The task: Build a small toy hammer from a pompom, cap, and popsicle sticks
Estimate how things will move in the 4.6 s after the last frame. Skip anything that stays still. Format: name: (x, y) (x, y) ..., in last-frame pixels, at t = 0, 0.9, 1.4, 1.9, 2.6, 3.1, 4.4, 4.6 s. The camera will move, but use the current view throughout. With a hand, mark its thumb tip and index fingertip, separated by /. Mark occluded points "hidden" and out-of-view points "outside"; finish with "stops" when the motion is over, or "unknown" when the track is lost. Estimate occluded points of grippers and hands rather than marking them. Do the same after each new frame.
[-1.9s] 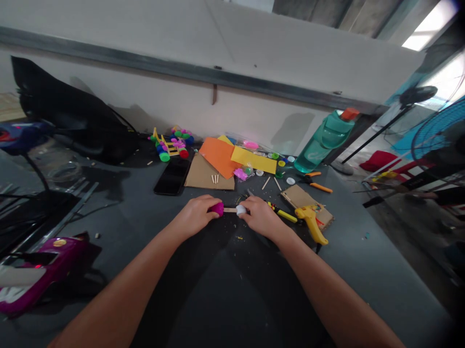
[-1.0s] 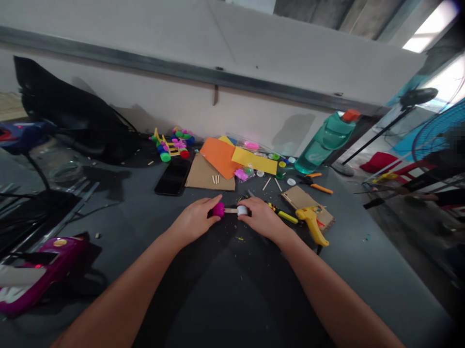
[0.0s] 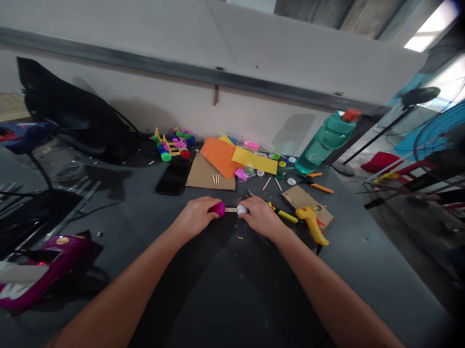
right hand: (240, 214)/(239, 211) (241, 214)/(238, 210) (240, 218)/(236, 203) (240, 217)/(237, 204) (240, 212)/(238, 209) (241, 212)/(238, 210) (240, 217)/(235, 206) (240, 218)/(237, 201)

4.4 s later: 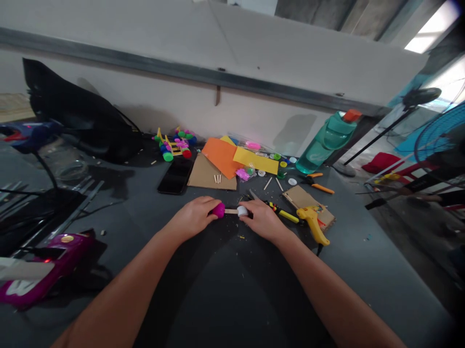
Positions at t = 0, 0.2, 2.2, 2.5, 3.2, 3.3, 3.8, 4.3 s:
left hand: (217, 215)/(225, 205) (217, 215)/(224, 204) (213, 204)/(215, 203) (213, 204)/(214, 203) (211, 205)/(214, 203) (213, 207)/(216, 203) (217, 212)/(221, 199) (217, 208)/(221, 198)

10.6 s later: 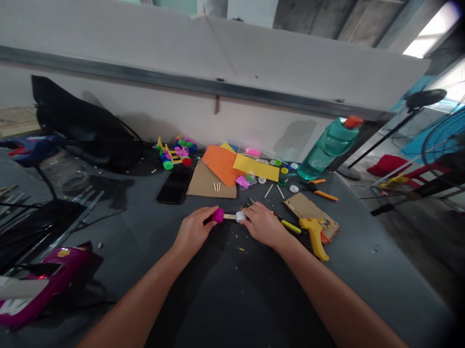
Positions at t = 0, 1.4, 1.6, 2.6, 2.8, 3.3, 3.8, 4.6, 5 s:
left hand: (214, 220)/(219, 207) (215, 221)/(218, 205) (215, 221)/(218, 206) (203, 218)/(209, 202) (202, 217)/(209, 201) (204, 216)/(210, 201) (203, 218)/(210, 202) stops
right hand: (242, 221)/(244, 220) (242, 224)/(241, 211) (242, 225)/(241, 210) (269, 222)/(269, 206) (258, 232)/(256, 215) (258, 230)/(258, 214) (259, 231)/(259, 214) (267, 232)/(267, 216) (264, 233)/(259, 215)

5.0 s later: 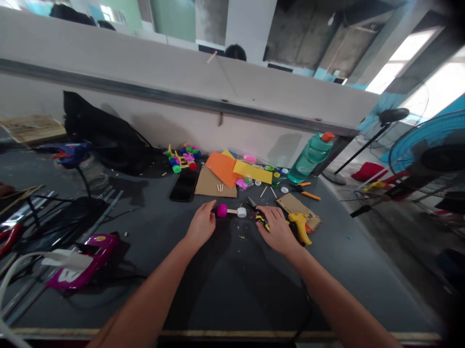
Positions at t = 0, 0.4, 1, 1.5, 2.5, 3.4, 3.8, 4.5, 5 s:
left hand: (212, 215)/(217, 201) (229, 215)/(232, 198) (228, 214)/(230, 202) (227, 214)/(230, 204) (226, 214)/(231, 204) (212, 200)/(212, 191) (208, 199)/(210, 193) (195, 183)/(181, 177) (193, 182)/(178, 177)
right hand: (260, 223)/(256, 208) (243, 216)/(240, 202) (242, 216)/(242, 211) (242, 215)/(241, 211) (242, 214)/(241, 212) (250, 205)/(251, 192) (250, 206)/(251, 193) (248, 206)/(249, 194) (248, 207)/(248, 196)

